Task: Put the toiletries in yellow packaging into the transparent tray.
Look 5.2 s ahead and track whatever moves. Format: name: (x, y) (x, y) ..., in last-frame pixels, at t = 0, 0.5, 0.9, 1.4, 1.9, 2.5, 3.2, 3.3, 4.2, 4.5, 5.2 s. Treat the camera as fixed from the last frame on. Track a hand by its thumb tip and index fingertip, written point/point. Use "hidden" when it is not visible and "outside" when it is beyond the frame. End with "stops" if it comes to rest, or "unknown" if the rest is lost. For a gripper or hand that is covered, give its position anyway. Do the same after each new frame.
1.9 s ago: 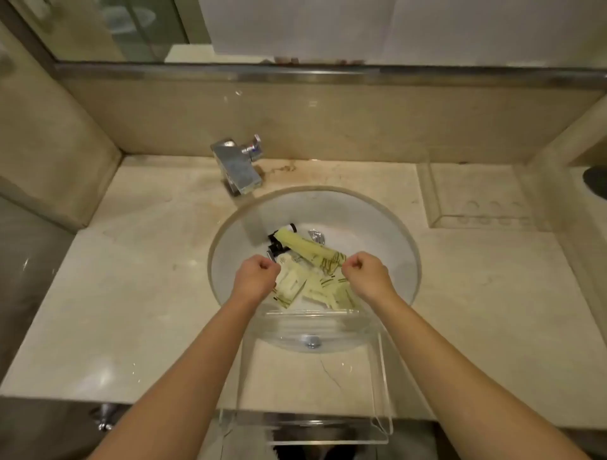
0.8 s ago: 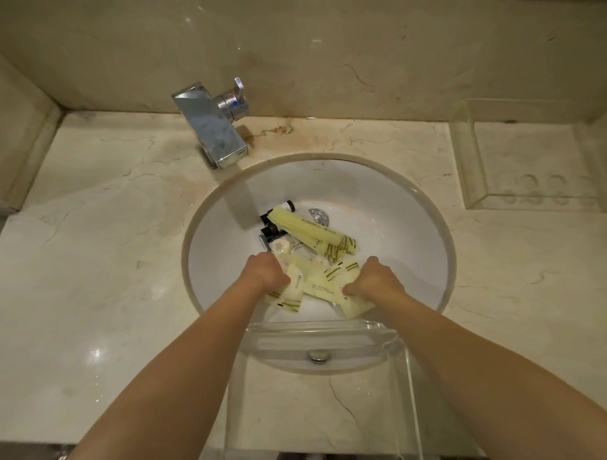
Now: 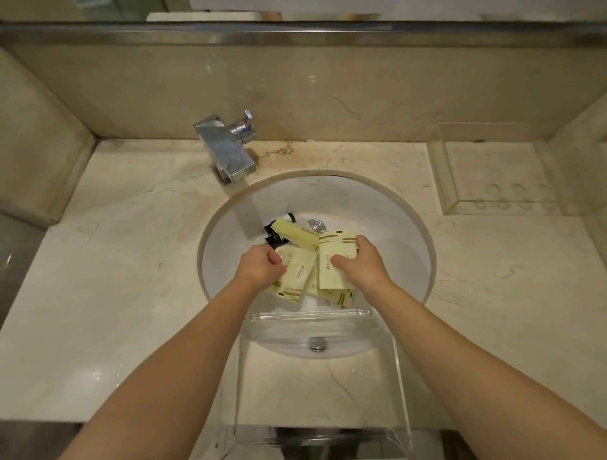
square yellow toiletry packet: (295, 273) (293, 261) (275, 283) (276, 370) (277, 402) (276, 407) (276, 408) (275, 410) stops
square yellow toiletry packet: (337, 259) (339, 264) (335, 276) (352, 364) (349, 399) (323, 370) (348, 406) stops
square yellow toiletry packet: hidden (285, 278) (285, 278) (285, 278) (285, 278) (285, 278) (285, 278) (285, 278) (285, 278) (285, 278) (296, 271)
left hand: (282, 266)/(279, 264) (284, 256)/(277, 249) (275, 277)/(293, 276) (277, 364)/(288, 346) (277, 400)/(288, 383) (273, 406)/(282, 379) (270, 400)/(284, 381) (273, 403)/(286, 384) (267, 274)/(268, 275) (266, 265)/(261, 271) (285, 280)/(283, 275)
right hand: (332, 255)/(341, 245) (347, 259)/(341, 256) (343, 269)/(331, 267) (343, 352)/(336, 338) (342, 387)/(332, 375) (333, 384)/(341, 385) (343, 410)/(336, 388) (341, 414)/(335, 391) (336, 298)/(340, 305) (342, 282)/(344, 286) (338, 289)/(334, 294)

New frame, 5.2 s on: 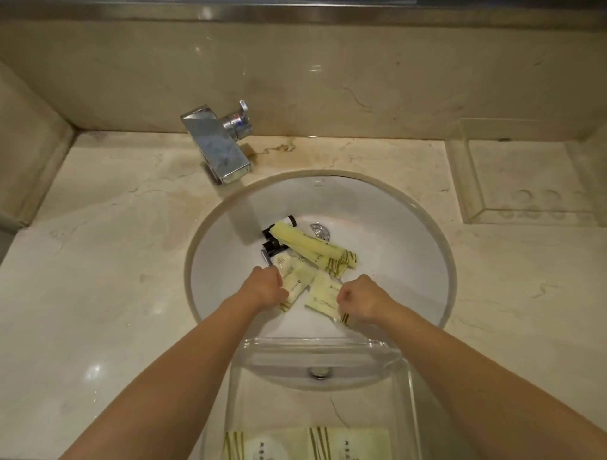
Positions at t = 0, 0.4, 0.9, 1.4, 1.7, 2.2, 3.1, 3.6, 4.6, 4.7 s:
square yellow toiletry packet: (296, 283) (300, 286) (289, 264) (300, 301) (285, 322) (276, 370) (271, 437) (269, 452) (269, 446) (269, 446)
square yellow toiletry packet: (327, 296) (334, 298) (337, 277) (347, 282) (344, 299) (341, 360) (353, 417) (356, 444) stops
left hand: (284, 292)/(281, 287) (287, 294)/(286, 288) (289, 278)/(279, 270) (284, 302)/(291, 297) (275, 332)/(302, 298) (259, 370)/(287, 355) (256, 450)/(273, 420) outside/(281, 431) (279, 441)/(291, 403) (282, 418)/(290, 392)
right hand: (343, 303)/(339, 309) (343, 295)/(342, 281) (338, 278)/(349, 276) (338, 270)/(335, 260) (342, 301)/(346, 254) (357, 356)/(340, 318) (353, 429)/(349, 410) (353, 452)/(342, 446) (322, 438)/(336, 427) (321, 409)/(335, 413)

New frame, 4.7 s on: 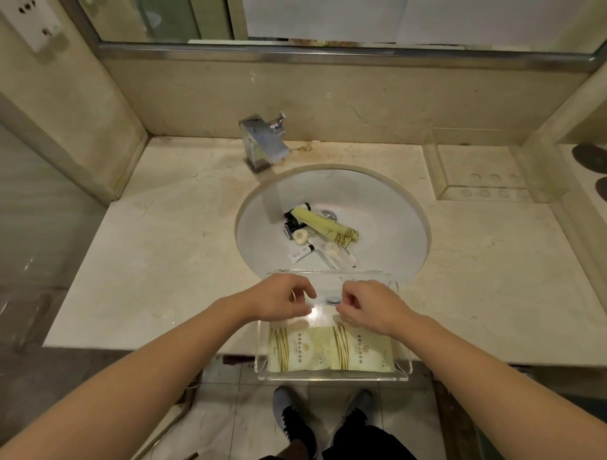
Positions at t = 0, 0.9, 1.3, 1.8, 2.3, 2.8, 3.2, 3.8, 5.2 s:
long yellow toiletry packet: (322, 228) (322, 228) (322, 228) (321, 228) (319, 228) (307, 212) (311, 211) (312, 249) (318, 317)
long yellow toiletry packet: (326, 224) (326, 224) (326, 224) (330, 221) (331, 220) (328, 216) (325, 223) (335, 262) (327, 288)
left hand: (313, 307)/(316, 296) (319, 228)/(317, 230) (324, 225)/(322, 229) (317, 233)/(319, 231) (314, 231)/(320, 227) (310, 220)/(318, 211) (317, 216)/(323, 209) (314, 253)/(322, 245) (281, 291)/(282, 285)
right hand: (338, 306)/(347, 309) (347, 242)/(346, 243) (341, 239)/(339, 241) (338, 244)/(342, 238) (344, 239)/(348, 230) (328, 228)/(330, 210) (327, 213)/(321, 206) (359, 238)/(356, 235) (361, 272)/(359, 271)

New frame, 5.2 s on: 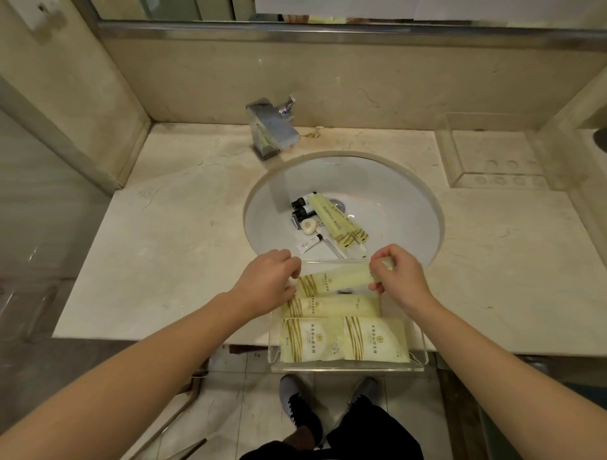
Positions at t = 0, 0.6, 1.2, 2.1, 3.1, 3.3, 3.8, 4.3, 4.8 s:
long yellow toiletry packet: (340, 278) (326, 285) (327, 285) (335, 287) (335, 287) (335, 287) (335, 287) hidden hidden
long yellow toiletry packet: (331, 222) (331, 222) (331, 222) (331, 222) (326, 204) (317, 210) (320, 236) (329, 281) (336, 286)
long yellow toiletry packet: (341, 219) (341, 219) (341, 219) (341, 219) (352, 207) (354, 199) (358, 221) (392, 254) (417, 262)
left hand: (293, 281)/(294, 274) (296, 285)/(278, 274) (296, 284)/(281, 275) (330, 217)/(327, 222) (322, 208)/(328, 200) (328, 198)/(329, 205) (311, 244)/(329, 235) (318, 275)/(326, 266) (319, 276)/(327, 272)
right hand: (375, 261)/(373, 261) (360, 279)/(376, 269) (358, 278)/(363, 280) (357, 232)/(356, 230) (352, 209)/(353, 205) (345, 198)/(348, 203) (354, 224)/(350, 219) (381, 252)/(381, 254) (413, 254)/(410, 260)

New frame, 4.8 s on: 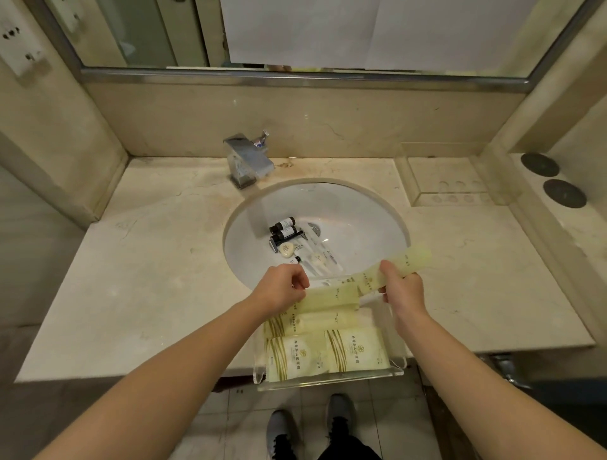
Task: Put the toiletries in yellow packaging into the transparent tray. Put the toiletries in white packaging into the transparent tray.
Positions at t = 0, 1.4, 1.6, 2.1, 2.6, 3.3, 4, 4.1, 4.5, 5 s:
long yellow toiletry packet: (315, 301) (308, 319) (308, 319) (308, 324) (312, 327) stops
long yellow toiletry packet: (387, 272) (317, 298) (311, 305) stops
long white toiletry packet: (310, 257) (310, 257) (310, 257) (310, 257) (310, 257) (310, 257) (318, 251) (319, 251) (318, 245) (302, 227)
long white toiletry packet: (322, 248) (322, 248) (322, 248) (322, 248) (322, 248) (322, 248) (324, 240) (325, 239) (330, 234) (342, 203)
left hand: (299, 293)/(306, 289) (268, 294)/(256, 275) (265, 293)/(257, 275) (279, 316)/(266, 275) (282, 281)/(270, 266) (303, 249)/(301, 253) (321, 255)/(321, 252) (321, 256)/(320, 250) (318, 246)/(316, 236) (309, 227)/(306, 214)
right hand: (382, 265)/(381, 271) (349, 302)/(354, 297) (347, 314)/(354, 307) (345, 314)/(356, 313) (349, 283)/(351, 288) (335, 250)/(333, 254) (322, 258)/(321, 253) (321, 258)/(322, 251) (328, 249)/(323, 236) (335, 206)/(326, 206)

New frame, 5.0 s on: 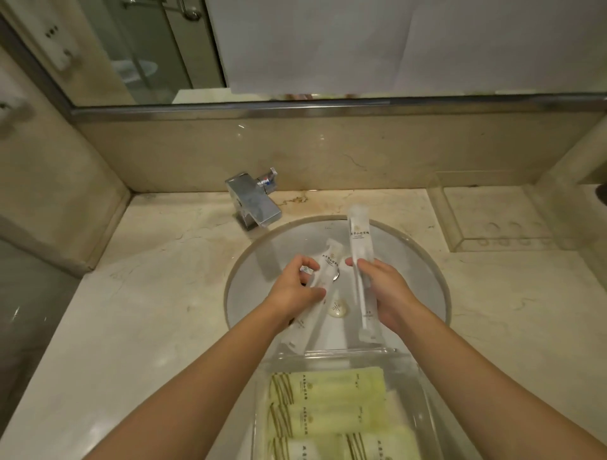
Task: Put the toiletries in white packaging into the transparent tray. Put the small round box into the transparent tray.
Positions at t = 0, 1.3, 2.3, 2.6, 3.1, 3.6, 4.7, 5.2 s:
long white toiletry packet: (315, 295) (298, 334) (334, 385) (342, 399) (336, 401) (332, 396) (336, 404) (336, 404)
long white toiletry packet: (364, 274) (342, 373) (337, 378) stops
left hand: (324, 290)/(320, 273) (254, 355)/(279, 356) (308, 391)/(320, 376) (292, 402)/(299, 389) (283, 398)/(291, 397) (290, 391)/(301, 371) (290, 305)/(290, 303) (300, 296)/(309, 295)
right hand: (355, 263)/(344, 263) (406, 361)/(410, 374) (380, 372)/(374, 372) (399, 387)/(398, 386) (388, 392)/(389, 388) (380, 386)/(372, 366) (356, 314)/(354, 313) (338, 302)/(341, 293)

